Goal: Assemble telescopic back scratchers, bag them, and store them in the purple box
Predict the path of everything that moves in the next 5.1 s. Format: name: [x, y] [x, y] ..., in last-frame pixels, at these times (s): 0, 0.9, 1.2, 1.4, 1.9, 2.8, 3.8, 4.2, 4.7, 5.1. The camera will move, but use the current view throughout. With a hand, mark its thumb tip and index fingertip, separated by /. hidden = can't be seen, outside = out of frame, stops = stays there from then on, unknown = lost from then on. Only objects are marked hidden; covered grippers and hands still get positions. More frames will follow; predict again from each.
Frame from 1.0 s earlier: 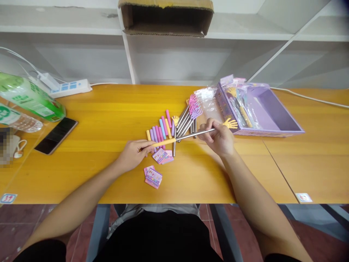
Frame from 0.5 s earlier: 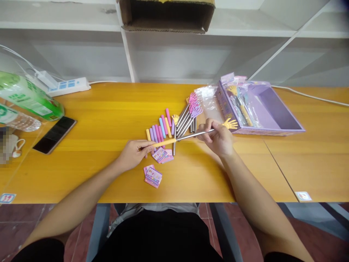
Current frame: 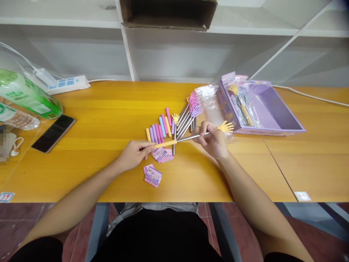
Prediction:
yellow telescopic back scratcher: [189, 138] [187, 148] [187, 151] [188, 154] [187, 156] [159, 169] [175, 169] [175, 170] [172, 175] [167, 178]
left hand: [154, 147]/[158, 148] [159, 155]/[159, 163] [162, 160]/[162, 167] [163, 159]/[162, 168] [163, 162]/[162, 170] [147, 173]/[145, 173] [91, 166]/[92, 171] [95, 167]/[93, 171] [92, 169]/[93, 174] [113, 177]/[115, 177]
right hand: [210, 124]/[204, 136] [200, 137]/[193, 150] [198, 141]/[192, 154] [197, 145]/[190, 158] [196, 147]/[188, 160] [183, 167]/[174, 158] [251, 168]/[245, 162] [248, 173]/[243, 162] [251, 177]/[241, 166] [223, 178]/[212, 170]

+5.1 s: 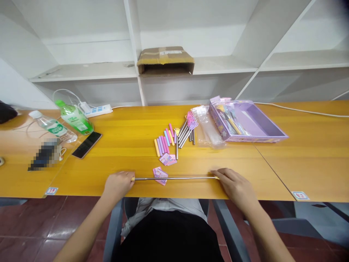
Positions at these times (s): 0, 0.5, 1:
left hand: [130, 177]/[131, 178] [152, 176]/[150, 177] [160, 181]/[156, 181]
right hand: [221, 177]/[211, 172] [199, 173]/[189, 169] [180, 180]/[176, 178]

